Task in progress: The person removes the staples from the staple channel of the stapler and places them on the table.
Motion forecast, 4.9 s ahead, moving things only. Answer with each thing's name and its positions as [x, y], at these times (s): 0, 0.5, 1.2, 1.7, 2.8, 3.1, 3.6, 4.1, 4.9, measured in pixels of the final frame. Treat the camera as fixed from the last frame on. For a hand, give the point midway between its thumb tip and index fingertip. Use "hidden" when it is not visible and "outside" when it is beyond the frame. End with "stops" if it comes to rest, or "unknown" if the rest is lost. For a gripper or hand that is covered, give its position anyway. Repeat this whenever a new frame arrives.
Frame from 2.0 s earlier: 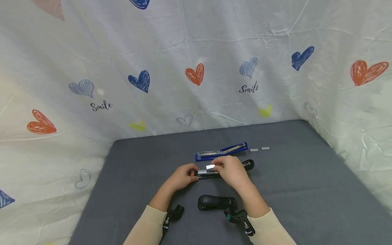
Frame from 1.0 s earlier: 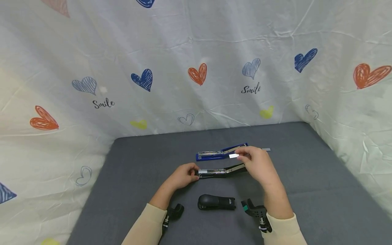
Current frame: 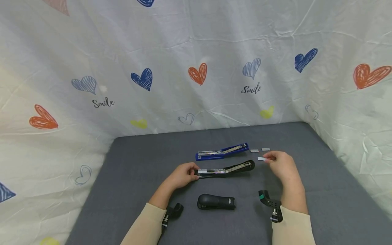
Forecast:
silver staple strip: [262, 159] [259, 166] stops
right hand: [264, 159] [261, 166] [261, 166] [263, 156] [226, 156] [213, 165] [206, 175] [205, 174] [199, 169]

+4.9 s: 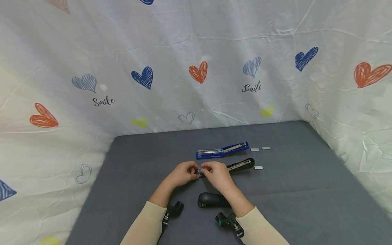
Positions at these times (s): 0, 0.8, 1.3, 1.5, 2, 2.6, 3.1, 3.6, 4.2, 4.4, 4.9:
silver staple strip: [201, 169] [209, 162] [225, 155] [233, 153] [256, 149] [279, 155] [278, 163] [270, 166] stops
right hand: [200, 168] [211, 162] [227, 155] [236, 152] [260, 148] [283, 155] [281, 163] [273, 167] [272, 158] [268, 153] [242, 153]

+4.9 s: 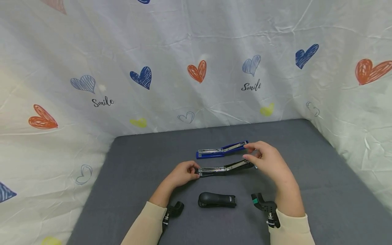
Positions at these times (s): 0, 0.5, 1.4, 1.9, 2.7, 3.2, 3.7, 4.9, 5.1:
black stapler: [217, 200] [217, 200] [200, 200] [201, 196] [221, 200] [229, 199] stops
left hand: [199, 173] [199, 172] [198, 202] stops
right hand: [242, 153] [204, 186] [200, 203] [199, 199] [233, 190] [255, 193] [249, 188] [213, 200] [211, 198]

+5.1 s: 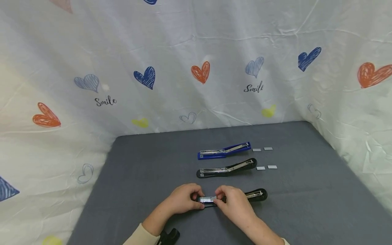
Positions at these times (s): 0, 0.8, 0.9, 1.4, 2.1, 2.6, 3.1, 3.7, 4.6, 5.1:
silver staple strip: [214, 199] [231, 192] [237, 190] [269, 186] [269, 198] stops
right hand: [213, 199] [232, 193] [237, 191] [268, 188] [268, 199] [264, 186] [236, 176] [213, 203] [205, 199] [205, 198]

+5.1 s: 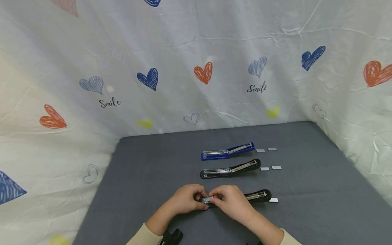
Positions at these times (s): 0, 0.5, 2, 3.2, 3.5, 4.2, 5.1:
silver staple strip: [208, 199] [228, 185] [288, 195] [291, 198] stops
silver staple strip: [260, 150] [260, 150] [260, 150] [260, 150] [260, 150] [258, 150] [208, 152]
left hand: [205, 205] [206, 204] [207, 204] [206, 204] [199, 186] [202, 156] [202, 156]
right hand: [208, 199] [230, 185] [293, 196] [291, 184] [284, 168] [257, 150] [210, 153]

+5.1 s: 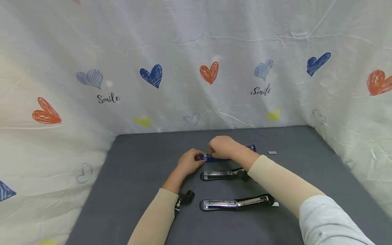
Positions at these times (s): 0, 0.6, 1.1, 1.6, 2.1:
silver staple strip: [273, 152] [273, 152] [272, 153] [272, 153] [226, 145]
right hand: [212, 154] [209, 155] [226, 142] [274, 152] [228, 145]

